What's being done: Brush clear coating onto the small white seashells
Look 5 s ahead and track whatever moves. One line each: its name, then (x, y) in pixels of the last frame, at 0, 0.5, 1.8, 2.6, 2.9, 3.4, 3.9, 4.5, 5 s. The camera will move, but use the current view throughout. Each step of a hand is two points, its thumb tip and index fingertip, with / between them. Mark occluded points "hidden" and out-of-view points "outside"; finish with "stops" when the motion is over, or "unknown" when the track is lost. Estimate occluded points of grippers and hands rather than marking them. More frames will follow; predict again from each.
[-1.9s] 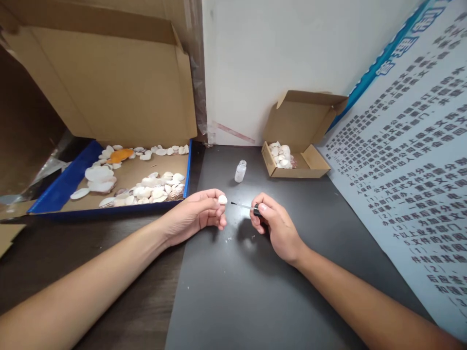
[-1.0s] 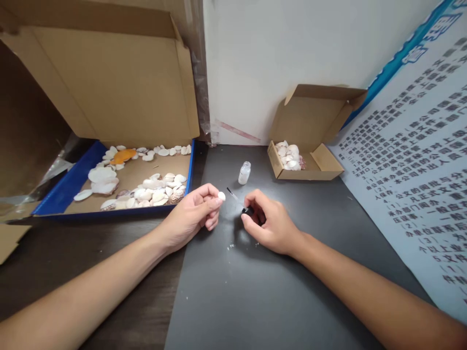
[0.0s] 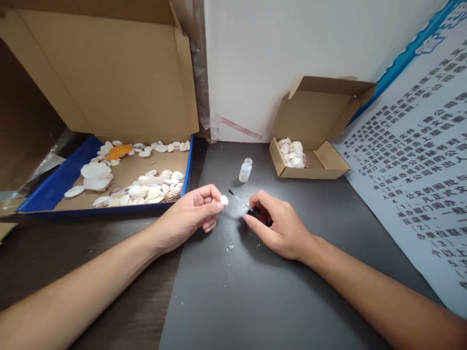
small white seashell: (224, 200) (224, 202) (227, 208) (228, 212) (228, 212) (227, 207) stops
black-capped applicator brush: (250, 210) (249, 216) (253, 218) (254, 216) (255, 215) (252, 218) stops
left hand: (229, 204)/(220, 205) (229, 206)/(219, 207) (235, 211)/(224, 213) (235, 216)/(225, 218) (234, 216)/(225, 218) (230, 210)/(222, 212) (230, 214)/(222, 214) (232, 215)/(222, 215) (234, 213)/(222, 214)
right hand: (247, 219)/(252, 216) (247, 225)/(252, 221) (248, 222)/(256, 225) (252, 222)/(260, 226) (253, 220)/(261, 224) (249, 220)/(254, 226) (247, 221)/(253, 226) (247, 221)/(255, 230) (246, 221)/(253, 233)

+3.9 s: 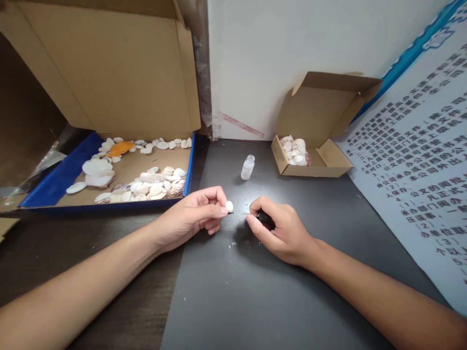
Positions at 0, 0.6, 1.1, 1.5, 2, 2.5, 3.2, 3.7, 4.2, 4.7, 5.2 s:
small white seashell: (229, 206) (231, 207) (231, 205) (232, 206) (233, 210) (234, 209) (236, 211) (238, 217) (235, 209) (235, 208) (231, 205)
left hand: (232, 211)/(224, 211) (235, 212)/(225, 212) (236, 209)/(225, 210) (237, 211)/(227, 211) (239, 217)/(230, 219) (238, 214)/(229, 215) (239, 215)/(233, 217) (242, 221)/(235, 225) (240, 213)/(230, 216) (239, 212)/(228, 214) (235, 207)/(225, 212)
right hand: (249, 217)/(256, 223) (250, 218)/(257, 227) (248, 218)/(256, 230) (249, 219)/(255, 231) (249, 219)/(259, 232) (250, 216)/(263, 232) (247, 222)/(256, 229) (247, 224)/(259, 235) (252, 211)/(268, 227) (245, 228)/(251, 232) (244, 226)/(249, 230)

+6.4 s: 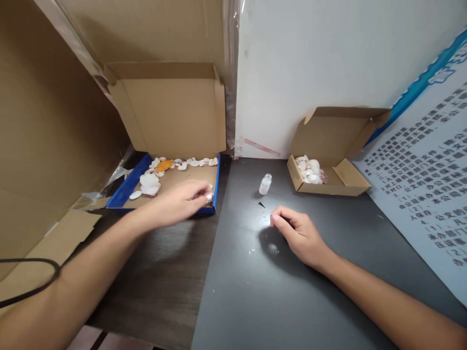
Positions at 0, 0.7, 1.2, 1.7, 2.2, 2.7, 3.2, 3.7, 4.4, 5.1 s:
black-capped applicator brush: (274, 216) (273, 217) (275, 213) (275, 212) (275, 214) (274, 215) (274, 216) (276, 217) (283, 209) (295, 201)
left hand: (210, 198)/(204, 204) (187, 168)/(187, 170) (206, 165)/(213, 162) (204, 166)/(209, 163) (203, 162)/(202, 162) (206, 163)/(206, 165) (208, 164)/(209, 164) (213, 161)/(212, 161) (258, 172)/(251, 176) (262, 187)/(265, 182)
right hand: (273, 217)/(276, 231) (268, 218)/(274, 229) (269, 214)/(273, 222) (269, 215)/(273, 223) (269, 215)/(274, 225) (268, 217)/(275, 229) (268, 217)/(274, 229) (270, 217)/(275, 229) (281, 212)/(281, 226) (294, 201)/(296, 217)

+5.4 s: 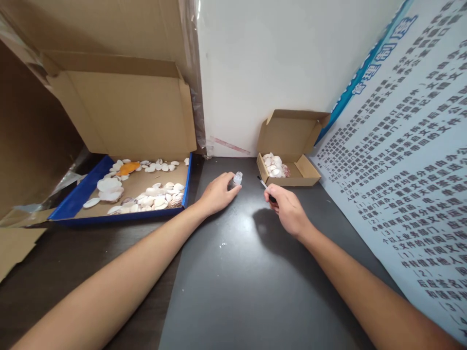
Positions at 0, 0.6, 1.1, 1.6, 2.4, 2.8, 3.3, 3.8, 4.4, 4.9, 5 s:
black-capped applicator brush: (269, 193) (279, 187) (275, 190) (271, 193) (267, 193) (266, 194) (267, 191) (268, 192) (268, 195) (269, 199) (269, 199)
small clear coating bottle: (236, 180) (247, 190) (247, 190) (250, 193) stops
left hand: (240, 186)/(235, 189) (245, 196)/(242, 193) (243, 195)/(239, 193) (245, 198)/(242, 196) (245, 199)/(243, 197) (243, 198)/(243, 196) (243, 197)/(243, 194) (252, 200)/(243, 196) stops
right hand: (269, 187)/(268, 203) (275, 188)/(278, 190) (271, 190)/(274, 193) (267, 194)/(266, 196) (263, 197)/(267, 193) (263, 196)/(266, 193) (264, 191)/(267, 192) (263, 196)/(267, 192) (261, 198)/(272, 196) (261, 199)/(274, 202) (261, 199)/(275, 201)

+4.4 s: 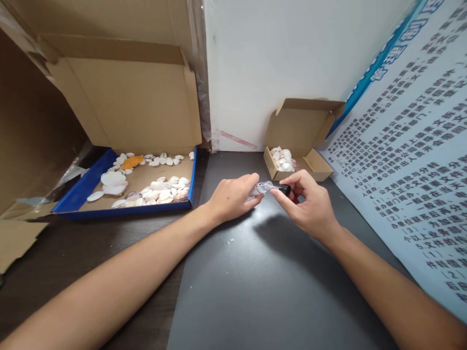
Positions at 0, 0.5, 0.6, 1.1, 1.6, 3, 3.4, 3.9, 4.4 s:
black-capped applicator brush: (279, 189) (281, 193) (281, 193) (282, 193) (283, 190) (283, 183) (284, 182) (286, 181) (283, 183)
small clear coating bottle: (260, 189) (260, 187) (260, 187) (260, 187) (258, 187) (256, 184) (256, 184) (254, 181) (244, 169)
left hand: (262, 195)/(253, 191) (259, 193)/(252, 190) (258, 193)/(251, 189) (262, 193)/(251, 191) (265, 195)/(249, 193) (262, 192)/(250, 190) (261, 192)/(250, 191) (258, 190)/(247, 189) (246, 175)/(240, 175)
right hand: (272, 192)/(284, 189) (272, 193)/(287, 195) (272, 193)/(288, 195) (273, 193)/(288, 194) (273, 192)/(287, 191) (279, 183)/(284, 182) (279, 182)/(284, 182) (282, 181)/(287, 180) (276, 187)/(285, 183)

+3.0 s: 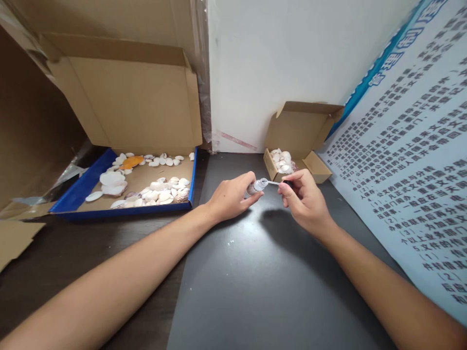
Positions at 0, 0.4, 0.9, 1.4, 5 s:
small clear coating bottle: (258, 186) (257, 185) (256, 183) (243, 171) (240, 167)
left hand: (262, 194)/(251, 192) (261, 194)/(250, 192) (259, 191)/(248, 190) (246, 177)/(240, 176) unknown

